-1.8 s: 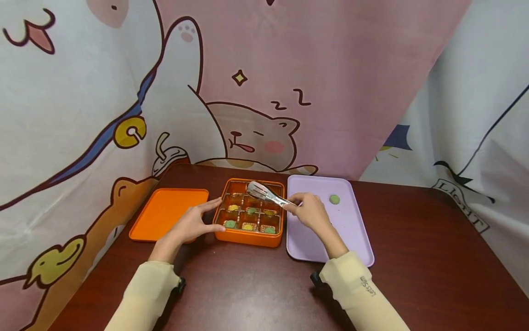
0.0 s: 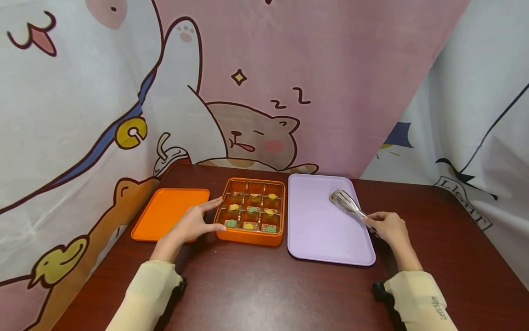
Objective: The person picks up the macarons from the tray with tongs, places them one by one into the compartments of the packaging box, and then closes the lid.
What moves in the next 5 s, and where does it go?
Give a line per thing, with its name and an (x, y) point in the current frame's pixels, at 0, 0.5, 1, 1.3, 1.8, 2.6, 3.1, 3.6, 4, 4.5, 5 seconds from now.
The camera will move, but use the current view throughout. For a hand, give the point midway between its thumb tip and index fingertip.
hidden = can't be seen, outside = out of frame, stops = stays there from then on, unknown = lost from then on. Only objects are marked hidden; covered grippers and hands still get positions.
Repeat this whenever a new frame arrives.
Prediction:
metal tongs: (362, 216) (362, 214) (329, 203) (302, 197) (276, 194) (266, 194) (272, 193) (302, 193) (340, 199) (375, 222) (374, 231)
green macaron: (335, 198) (334, 195) (301, 185) (274, 181) (249, 182) (240, 185) (238, 195) stops
right hand: (374, 220) (373, 219) (339, 206) (312, 200) (285, 197) (275, 195) (281, 195) (310, 197) (347, 204) (382, 226) (385, 233)

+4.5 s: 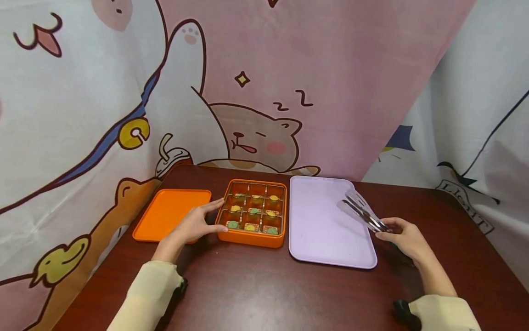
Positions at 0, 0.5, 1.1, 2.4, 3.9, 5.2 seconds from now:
metal tongs: (377, 224) (376, 234) (380, 237) stops
orange square lid: (172, 214) (172, 214) (172, 214) (175, 215) (213, 189) (258, 180)
right hand: (384, 229) (387, 236) (381, 221) (201, 236) (253, 202) (304, 189)

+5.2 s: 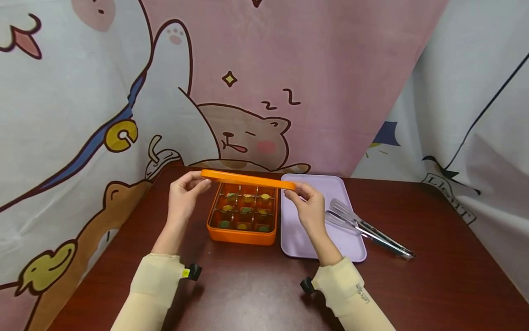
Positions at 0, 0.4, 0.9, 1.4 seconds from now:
orange square lid: (248, 179) (247, 190) (244, 195) (244, 203)
left hand: (214, 177) (218, 182) (219, 188) (220, 198)
right hand: (293, 187) (288, 189) (284, 194) (282, 202)

